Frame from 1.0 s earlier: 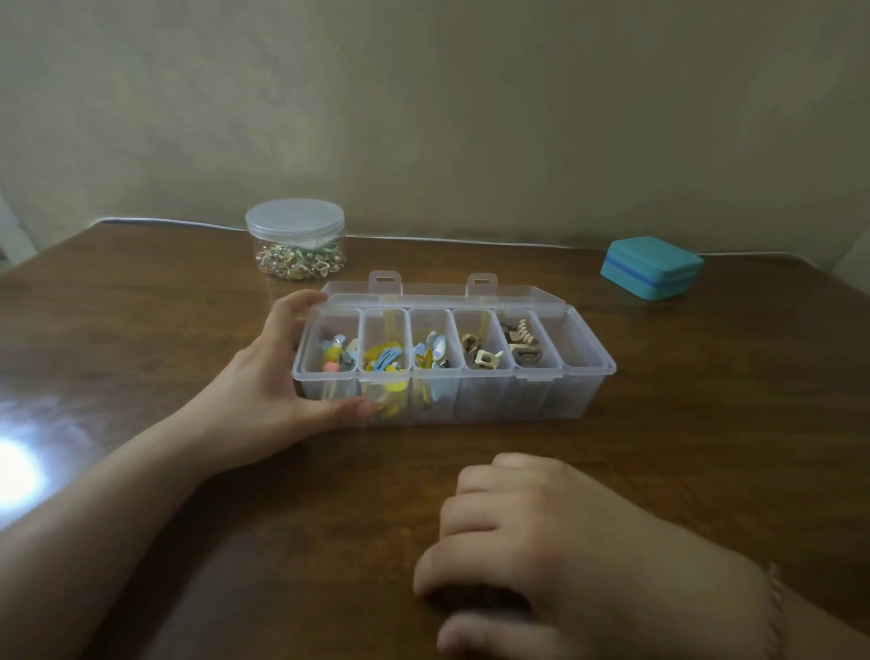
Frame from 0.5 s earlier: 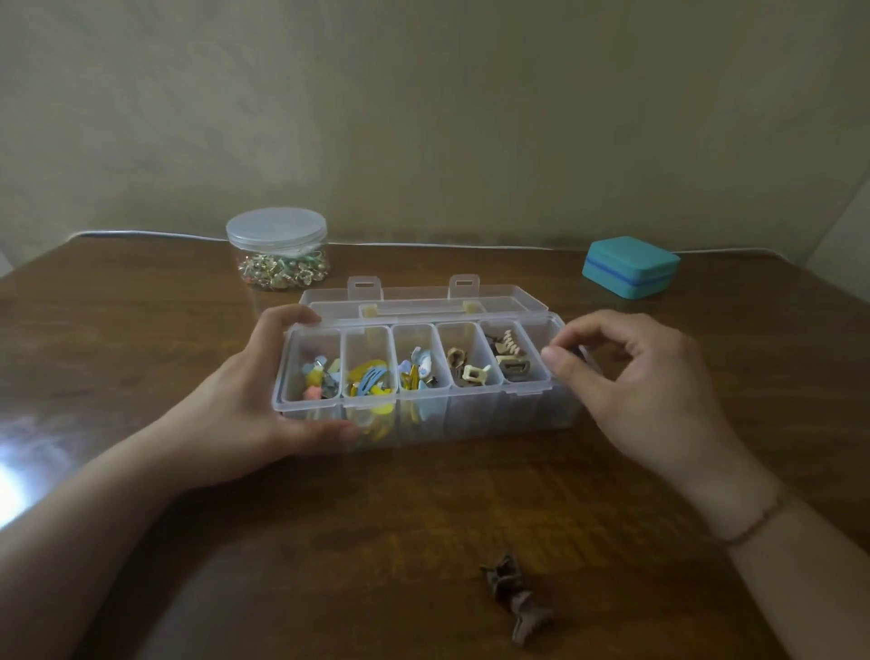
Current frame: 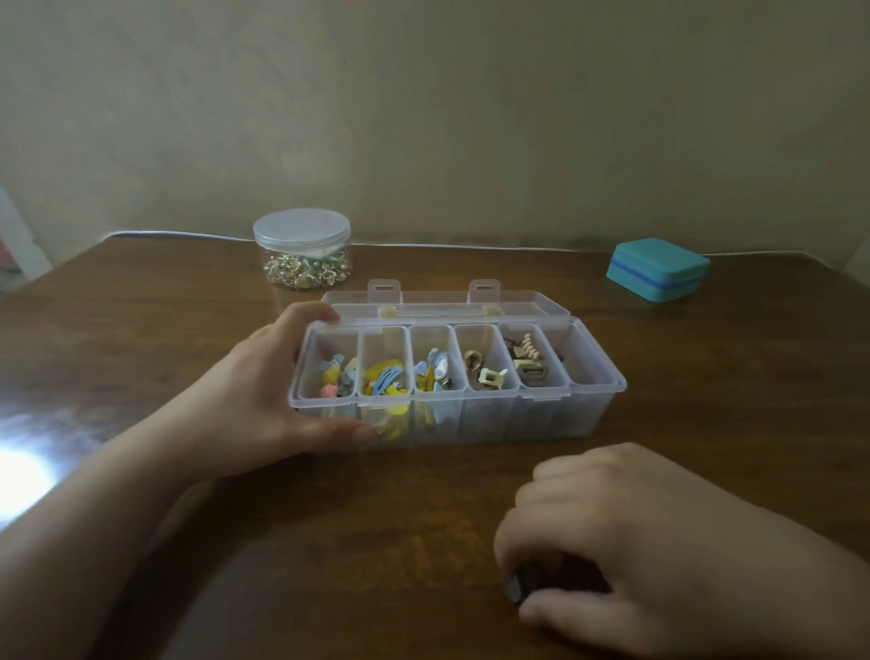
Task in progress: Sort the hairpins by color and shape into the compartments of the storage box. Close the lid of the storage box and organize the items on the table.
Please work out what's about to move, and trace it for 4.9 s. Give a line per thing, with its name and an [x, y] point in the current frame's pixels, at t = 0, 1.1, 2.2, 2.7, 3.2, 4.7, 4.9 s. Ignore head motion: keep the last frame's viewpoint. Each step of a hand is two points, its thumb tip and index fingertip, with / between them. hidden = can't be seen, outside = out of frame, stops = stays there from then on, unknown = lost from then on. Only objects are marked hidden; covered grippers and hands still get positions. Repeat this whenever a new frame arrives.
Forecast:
clear storage box with yellow handle: [457, 381] [453, 387] [464, 392] [458, 384] [462, 333] [478, 333] [484, 336]
left hand: [371, 442]/[352, 311] [359, 450]/[354, 318] [342, 346]/[332, 364] [382, 428]/[346, 360] [397, 359]/[390, 340] [397, 374]/[415, 327] [384, 379]/[406, 331]
right hand: [511, 631]/[484, 574] [575, 435]/[562, 411] [649, 308]/[579, 333] [546, 431]/[549, 353] [527, 400]/[517, 339] [556, 375]/[549, 325] [551, 363]/[605, 268]

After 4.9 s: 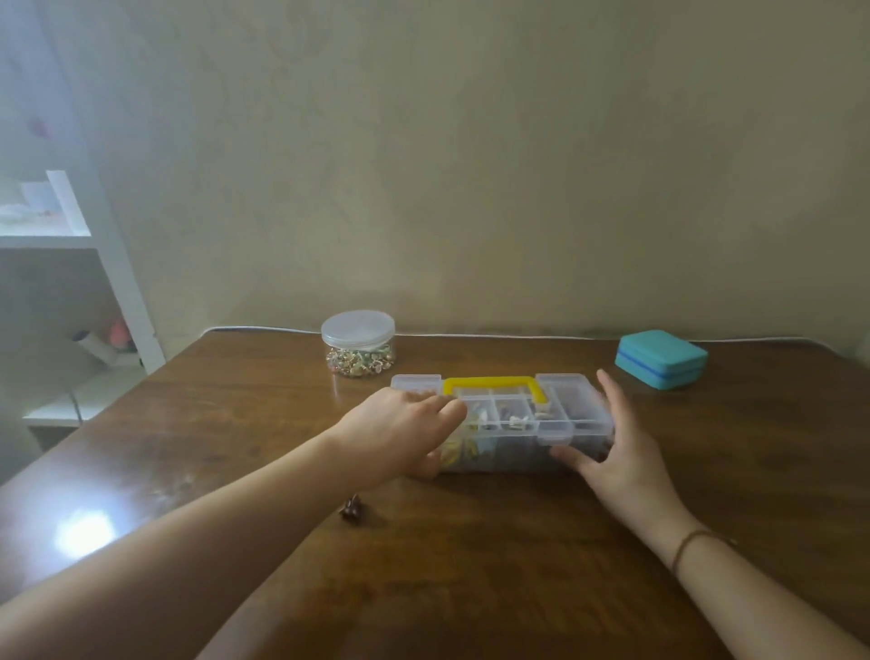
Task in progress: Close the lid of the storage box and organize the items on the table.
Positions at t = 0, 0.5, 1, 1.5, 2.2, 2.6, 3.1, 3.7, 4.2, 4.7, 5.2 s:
clear storage box with yellow handle: [498, 425] [495, 425] [495, 442] [499, 434] [499, 439] [501, 437] [483, 355] [473, 329] stops
round clear jar of metallic accessories: [359, 344] [359, 344] [359, 344] [359, 344] [359, 344] [359, 344] [359, 344] [359, 344] [400, 270] [436, 292] [432, 292]
teal square case: [661, 359] [661, 359] [661, 359] [661, 359] [661, 359] [661, 359] [661, 359] [661, 359] [661, 359] [661, 359] [634, 326]
left hand: [420, 457]/[437, 420] [422, 449]/[434, 414] [443, 391]/[451, 357] [407, 316]/[414, 322] [445, 412]/[436, 417] [458, 462]/[433, 438] [428, 373]/[424, 359] [406, 349]/[372, 294] [423, 293]/[383, 250] [454, 318]/[385, 267] [426, 378]/[398, 361]
right hand: [553, 447]/[594, 370] [555, 453]/[556, 411] [511, 478]/[508, 435] [398, 501]/[384, 492] [613, 398]/[593, 380] [553, 460]/[573, 431] [517, 356]/[528, 351] [526, 348]/[550, 310] [543, 346]/[570, 316] [568, 327]/[605, 300] [614, 349]/[646, 316]

